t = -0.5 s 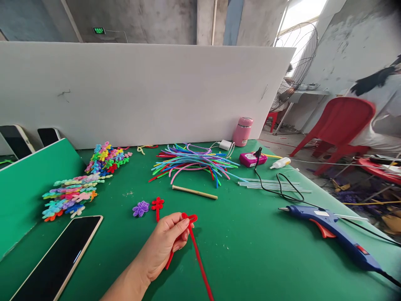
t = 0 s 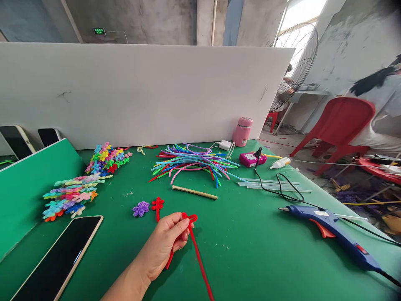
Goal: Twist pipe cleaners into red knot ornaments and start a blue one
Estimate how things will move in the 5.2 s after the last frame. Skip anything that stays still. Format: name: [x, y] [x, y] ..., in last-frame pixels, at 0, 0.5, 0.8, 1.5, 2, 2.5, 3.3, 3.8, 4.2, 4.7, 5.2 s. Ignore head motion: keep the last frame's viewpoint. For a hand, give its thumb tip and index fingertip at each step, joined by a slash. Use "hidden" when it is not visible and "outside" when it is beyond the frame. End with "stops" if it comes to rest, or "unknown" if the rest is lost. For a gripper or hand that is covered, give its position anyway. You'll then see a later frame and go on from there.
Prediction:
red pipe cleaner: [191, 227] [189, 228] [190, 231] [196, 232] [198, 233] [199, 232] [196, 229] [194, 223] [194, 229] [194, 232] [192, 236]
left hand: [191, 218]/[188, 232] [189, 220]/[190, 228] [190, 221]/[190, 230] [198, 227]/[195, 241] [198, 230]/[201, 245] [194, 224]/[197, 237] [196, 220]/[189, 241] [191, 216]/[187, 235] [195, 219]/[194, 235] [196, 221]/[194, 236] [198, 223]/[194, 238]

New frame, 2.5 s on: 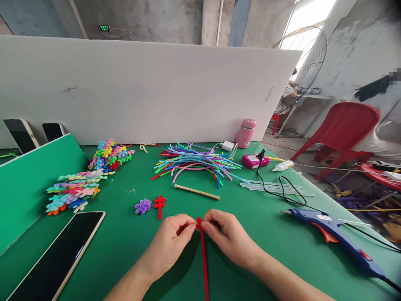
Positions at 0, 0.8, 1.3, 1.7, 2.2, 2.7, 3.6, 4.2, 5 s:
red pipe cleaner: [202, 231] [200, 228] [198, 222] [197, 228] [197, 231] [195, 235] [199, 239] [194, 232] [194, 232]
left hand: [198, 223]/[200, 236] [200, 219]/[193, 239] [195, 215]/[190, 234] [199, 218]/[197, 234] [200, 220]/[197, 235] [201, 222]/[197, 237] [205, 225]/[203, 234] [197, 218]/[196, 231] [200, 219]/[195, 235]
right hand: [204, 223]/[208, 234] [200, 227]/[198, 225] [196, 228]/[202, 235] [192, 235]/[194, 248] [200, 226]/[205, 235] [200, 224]/[203, 233] [204, 221]/[202, 224] [200, 228]/[197, 226] [202, 228]/[194, 225]

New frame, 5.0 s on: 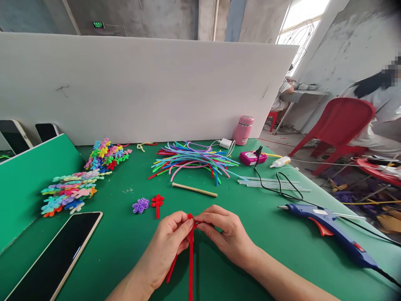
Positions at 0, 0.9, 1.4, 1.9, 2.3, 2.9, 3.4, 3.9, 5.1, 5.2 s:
left hand: [197, 217]/[191, 233] [194, 217]/[187, 235] [198, 221]/[191, 238] [197, 222]/[190, 239] [195, 217]/[189, 232] [199, 220]/[195, 233] [200, 223]/[199, 238] [201, 224]/[194, 238] [197, 223]/[188, 238] [197, 224]/[189, 240]
right hand: [199, 226]/[191, 223] [202, 214]/[197, 218] [200, 218]/[203, 233] [201, 215]/[203, 233] [190, 231]/[198, 240] [198, 219]/[201, 228] [200, 217]/[200, 233] [199, 224]/[202, 231] [201, 229]/[197, 232] [202, 229]/[199, 236]

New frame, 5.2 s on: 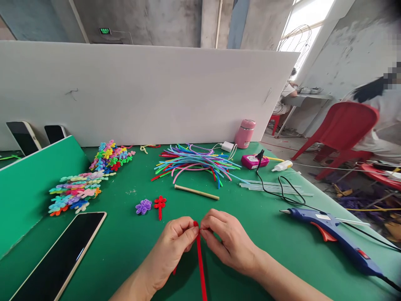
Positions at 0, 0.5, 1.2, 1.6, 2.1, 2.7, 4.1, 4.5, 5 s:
red pipe cleaner: [198, 237] [202, 240] [198, 240] [201, 237] [202, 231] [198, 226] [195, 223] [197, 224] [197, 229]
left hand: [200, 225]/[191, 241] [204, 236]/[199, 255] [202, 230]/[191, 243] [204, 231]/[194, 252] [202, 224]/[197, 240] [198, 221]/[197, 232] [196, 218]/[197, 229] [197, 219]/[198, 230] [200, 224]/[196, 238]
right hand: [204, 230]/[201, 237] [206, 237]/[209, 242] [205, 234]/[203, 241] [201, 227]/[211, 244] [203, 215]/[209, 231] [205, 215]/[208, 231] [199, 227]/[199, 246] [200, 225]/[202, 241] [197, 234]/[206, 247]

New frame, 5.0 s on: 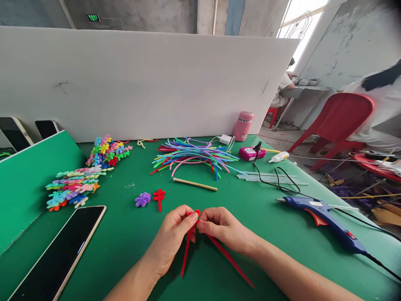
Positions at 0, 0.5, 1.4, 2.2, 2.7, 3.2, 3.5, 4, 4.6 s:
red pipe cleaner: [196, 218] [196, 222] [197, 225] [195, 227] [193, 216] [198, 217] [195, 216] stops
left hand: [199, 213]/[195, 227] [198, 213]/[194, 226] [200, 214]/[191, 231] [197, 213]/[187, 231] [191, 206]/[193, 221] [199, 212]/[198, 224] [198, 210]/[195, 221] [195, 211]/[198, 216] [199, 214]/[197, 218]
right hand: [196, 223]/[205, 235] [197, 223]/[206, 232] [194, 230]/[205, 235] [194, 225]/[204, 233] [198, 220]/[205, 230] [194, 225]/[202, 232] [197, 219]/[203, 230] [198, 213]/[201, 225] [198, 217]/[201, 230]

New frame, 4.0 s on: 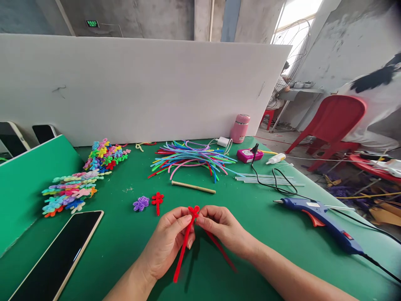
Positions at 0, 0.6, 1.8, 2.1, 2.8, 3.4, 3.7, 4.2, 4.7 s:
red pipe cleaner: [194, 215] [193, 217] [207, 219] [208, 208] [206, 207] [202, 205] [206, 203] [197, 219] [195, 217]
left hand: [193, 214]/[196, 219] [198, 217]/[196, 221] [202, 237]/[212, 223] [200, 234]/[206, 220] [193, 220]/[197, 224] [198, 217]/[203, 226] [205, 221]/[210, 223] [199, 217]/[196, 234] [196, 213]/[196, 227]
right hand: [196, 216]/[199, 228] [197, 220]/[200, 233] [207, 238]/[199, 217] [209, 207]/[201, 209] [207, 201]/[207, 214] [207, 206]/[202, 212] [207, 206]/[209, 219] [198, 228]/[204, 240] [197, 222]/[202, 233]

